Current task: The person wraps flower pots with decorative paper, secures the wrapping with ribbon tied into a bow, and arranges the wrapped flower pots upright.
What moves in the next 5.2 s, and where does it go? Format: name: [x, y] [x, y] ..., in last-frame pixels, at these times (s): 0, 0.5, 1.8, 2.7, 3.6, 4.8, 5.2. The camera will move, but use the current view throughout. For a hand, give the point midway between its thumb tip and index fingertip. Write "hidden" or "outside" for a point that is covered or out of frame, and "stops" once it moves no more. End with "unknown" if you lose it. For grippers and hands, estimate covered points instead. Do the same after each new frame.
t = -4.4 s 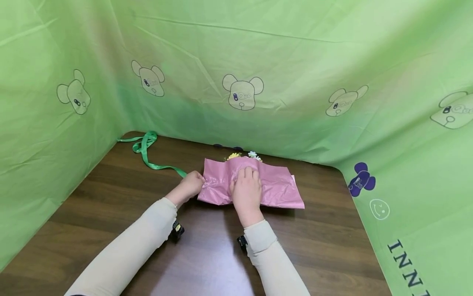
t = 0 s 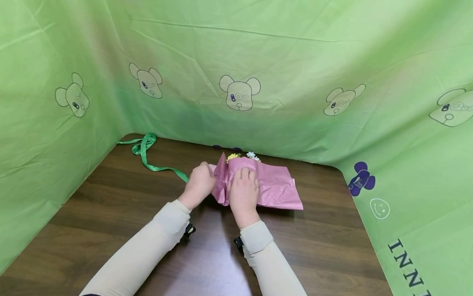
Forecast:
pink wrapping paper: [255, 183] [255, 183] [261, 183] [265, 187] [263, 188] [255, 184] [256, 185]
left hand: [213, 176] [217, 175] [237, 177] [252, 183] [268, 191] [263, 199] [257, 201]
right hand: [239, 179] [238, 179] [243, 180] [254, 181] [262, 172] stops

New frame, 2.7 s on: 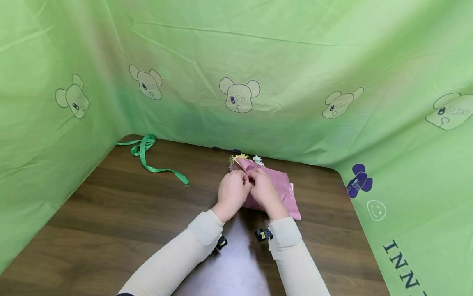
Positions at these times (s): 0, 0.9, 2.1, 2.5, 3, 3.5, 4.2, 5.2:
pink wrapping paper: [265, 188] [262, 190] [254, 185] [255, 187] stops
left hand: [251, 184] [268, 193] [262, 200] [256, 202] [249, 201] [250, 209] [243, 207] [257, 191]
right hand: [254, 183] [262, 174] [263, 173] stops

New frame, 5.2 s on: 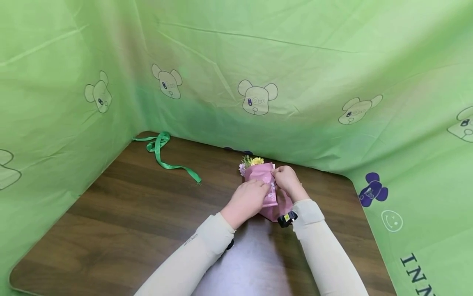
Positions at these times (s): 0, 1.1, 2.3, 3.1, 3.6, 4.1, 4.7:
small pot of yellow and white flowers: [255, 166] [248, 167] stops
right hand: [278, 174] [269, 175] [299, 191] [269, 167] [258, 167] [263, 169] [282, 167]

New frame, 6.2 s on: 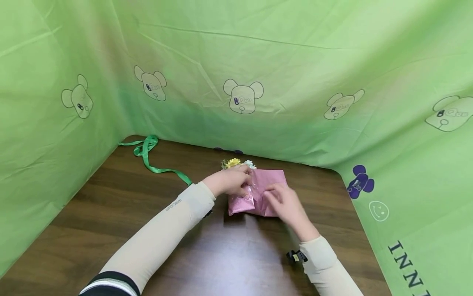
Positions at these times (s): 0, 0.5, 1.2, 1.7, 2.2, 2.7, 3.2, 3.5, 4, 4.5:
right hand: [270, 193] [294, 198] [292, 197] [293, 201] [293, 199] [293, 198] [294, 193] [295, 189] [292, 183] [286, 177]

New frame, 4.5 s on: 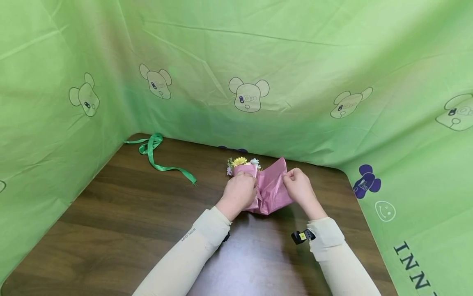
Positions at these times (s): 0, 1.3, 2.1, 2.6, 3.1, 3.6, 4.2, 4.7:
pink wrapping paper: [262, 187] [259, 187] [256, 189] [254, 188] [253, 189] [253, 189] [251, 188] [248, 188]
left hand: [260, 189] [261, 192] [259, 188] [258, 188] [260, 189] [258, 189] [255, 190] [250, 189]
right hand: [292, 177] [272, 174] [267, 174] [262, 174] [261, 174] [261, 174] [257, 175] [254, 176]

